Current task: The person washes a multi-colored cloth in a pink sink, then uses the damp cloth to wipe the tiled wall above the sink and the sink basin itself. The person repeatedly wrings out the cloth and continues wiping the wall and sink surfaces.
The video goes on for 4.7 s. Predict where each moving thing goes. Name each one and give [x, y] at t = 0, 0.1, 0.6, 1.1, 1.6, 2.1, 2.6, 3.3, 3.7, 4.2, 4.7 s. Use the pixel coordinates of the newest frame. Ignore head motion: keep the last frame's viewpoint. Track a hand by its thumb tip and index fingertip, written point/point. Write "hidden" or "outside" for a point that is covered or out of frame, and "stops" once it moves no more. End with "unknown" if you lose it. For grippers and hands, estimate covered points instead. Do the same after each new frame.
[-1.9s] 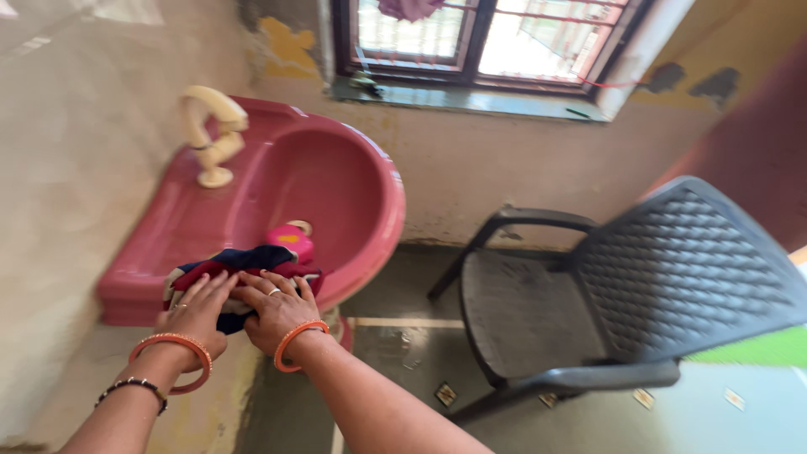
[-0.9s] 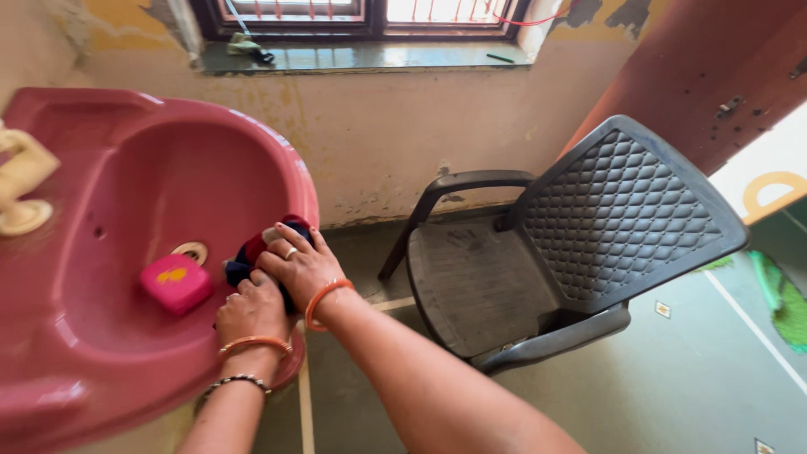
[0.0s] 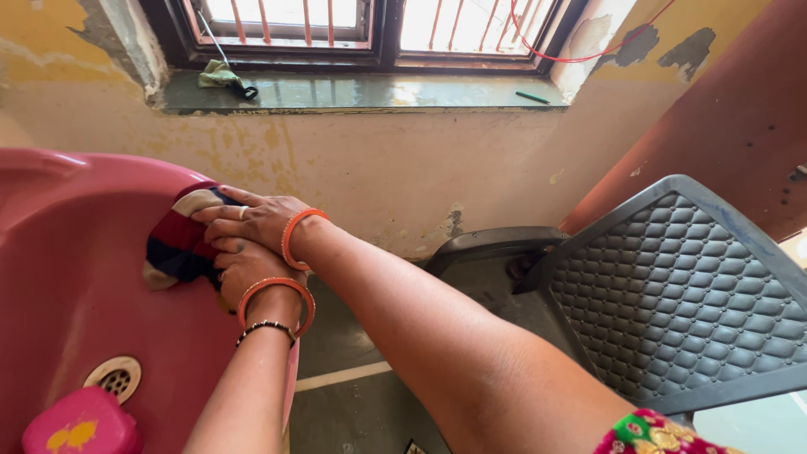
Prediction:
multi-colored striped cloth: [189, 240] [191, 241] [216, 317] outside [229, 352] [209, 255] [169, 210] [130, 159] [41, 171] outside outside
left hand: [298, 254]/[214, 246] [301, 263]/[216, 249] [271, 440]/[212, 360] outside outside/[194, 428] [281, 347]/[225, 330] [275, 279]/[216, 261] [193, 210]/[145, 162] [26, 222]/[28, 206] outside outside
right hand: [291, 256]/[233, 262] [283, 276]/[210, 245] [277, 385]/[217, 340] outside [194, 383]/[219, 340] [212, 290]/[201, 258] [195, 235]/[161, 215] [165, 190]/[155, 167] [39, 183]/[72, 142] outside outside

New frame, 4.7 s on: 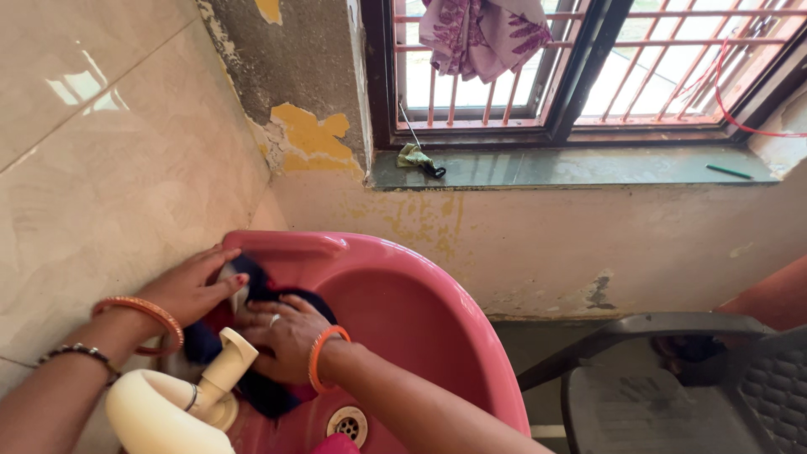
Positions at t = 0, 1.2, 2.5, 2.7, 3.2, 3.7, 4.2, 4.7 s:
multi-colored striped cloth: [258, 322] [261, 250] [280, 267] [275, 270] [236, 288] [238, 327] [248, 404] outside
left hand: [240, 283]/[233, 255] [216, 255]/[197, 234] [245, 253]/[220, 251] [242, 241]/[220, 245] [227, 291]/[206, 309] [167, 345]/[190, 347] [159, 386]/[208, 395] [169, 452]/outside
right hand: [253, 360]/[233, 336] [224, 253]/[233, 217] [251, 240]/[270, 239] [257, 241]/[284, 237] [235, 335]/[231, 312] [232, 392]/[241, 338] [234, 451]/[256, 401] outside

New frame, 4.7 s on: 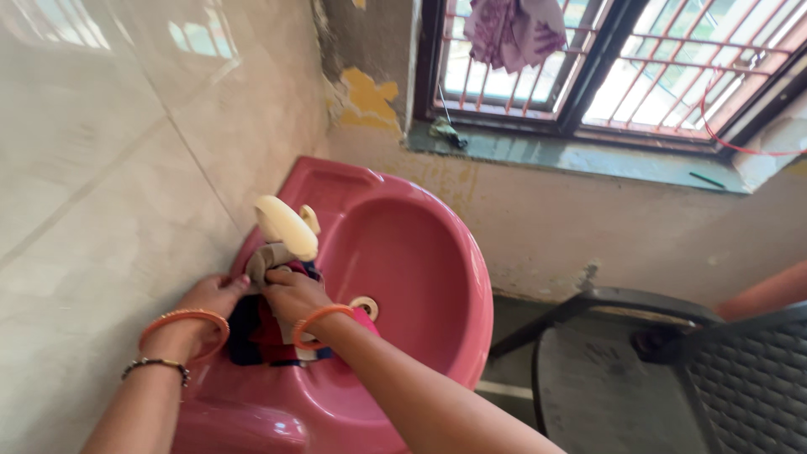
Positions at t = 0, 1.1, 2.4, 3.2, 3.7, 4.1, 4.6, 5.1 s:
multi-colored striped cloth: [275, 315] [253, 269] [278, 288] [278, 315] [284, 372] [284, 441] [253, 393] [246, 389]
left hand: [245, 278]/[242, 292] [270, 195]/[297, 214] [282, 319]/[268, 275] [294, 336]/[273, 289] [290, 401]/[278, 365] [276, 418]/[261, 411] [250, 395]/[251, 358] [244, 384]/[248, 346]
right hand: [258, 296]/[249, 288] [247, 311]/[234, 297] [284, 328]/[282, 296] [286, 345]/[280, 304] [306, 405]/[296, 380] outside/[312, 417] [247, 419]/[262, 356] [229, 435]/[255, 347]

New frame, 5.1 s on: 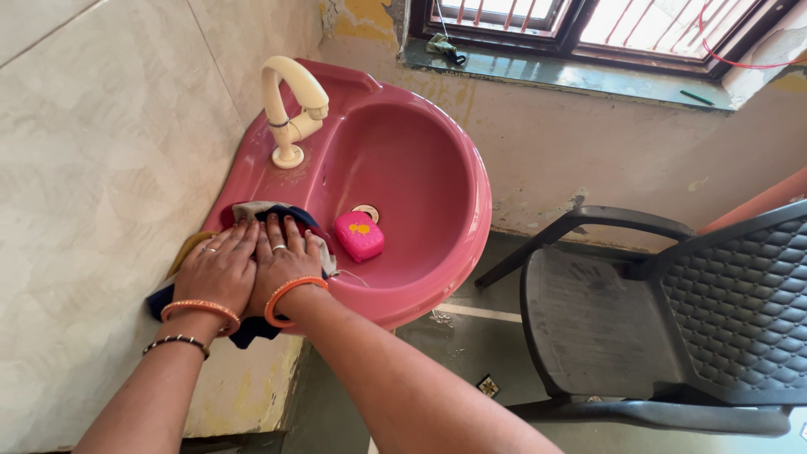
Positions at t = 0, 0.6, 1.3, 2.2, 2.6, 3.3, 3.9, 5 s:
multi-colored striped cloth: [252, 259] [258, 250] [267, 269] [275, 237] [281, 277] [427, 289] [448, 211] [330, 269]
left hand: [249, 255]/[251, 224] [261, 252]/[261, 224] [277, 270]/[270, 244] [289, 233]/[268, 206] [305, 302]/[275, 266] [447, 323]/[418, 277] [482, 228]/[447, 218] [320, 305]/[309, 256]
right hand: [239, 292]/[260, 220] [240, 297]/[265, 230] [255, 309]/[275, 247] [262, 306]/[289, 227] [282, 343]/[299, 262] [451, 309]/[433, 273] [464, 216]/[451, 205] [357, 345]/[334, 276]

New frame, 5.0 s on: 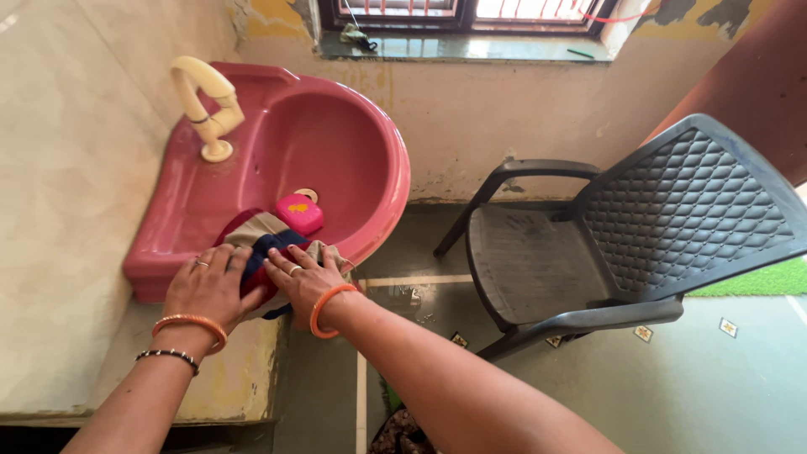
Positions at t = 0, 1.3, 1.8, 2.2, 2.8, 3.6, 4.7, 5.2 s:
multi-colored striped cloth: [265, 255] [222, 219] [218, 286] [210, 248] [209, 205] [203, 294] [176, 242] [222, 251]
left hand: [260, 288]/[243, 246] [211, 228]/[201, 196] [185, 281]/[188, 263] [198, 244]/[187, 212] [205, 174]/[196, 145] [177, 294]/[180, 267] [177, 254]/[166, 238] [243, 297]/[221, 245]
right hand: [303, 318]/[270, 261] [230, 239]/[225, 216] [230, 285]/[218, 270] [215, 255]/[200, 234] [211, 181]/[204, 158] [230, 316]/[200, 278] [176, 249]/[171, 203] [238, 300]/[235, 229]

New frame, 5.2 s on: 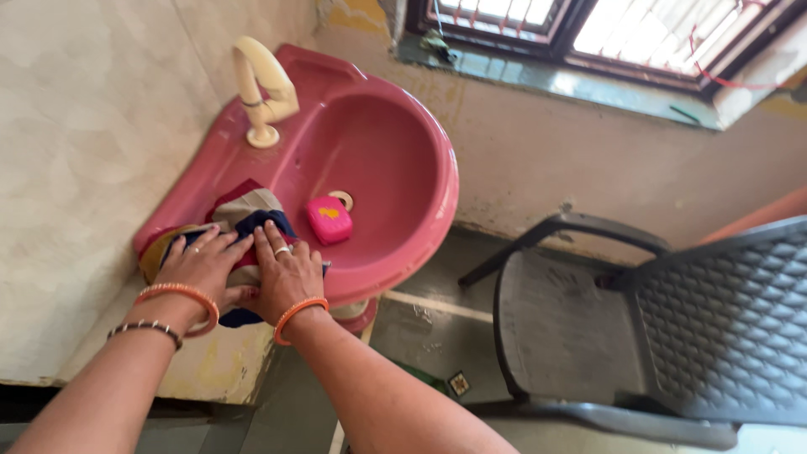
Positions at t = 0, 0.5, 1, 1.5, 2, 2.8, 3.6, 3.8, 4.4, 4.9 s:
multi-colored striped cloth: [242, 242] [311, 290] [395, 290] [429, 244] [439, 190] [375, 123] [392, 111] [408, 121] [340, 109] [325, 104]
left hand: [251, 294]/[244, 235] [360, 313]/[347, 264] [389, 330]/[389, 258] [413, 294]/[404, 260] [456, 237]/[428, 214] [418, 147]/[383, 136] [431, 137]/[407, 91] [410, 148]/[397, 98] [334, 142]/[320, 124] [320, 151]/[296, 106]
right hand: [243, 298]/[260, 224] [358, 325]/[370, 280] [422, 270]/[442, 237] [414, 250]/[462, 234] [431, 202]/[457, 187] [391, 129]/[399, 120] [390, 109]/[391, 117] [397, 101]/[404, 111] [338, 112]/[331, 106] [316, 101]/[311, 91]

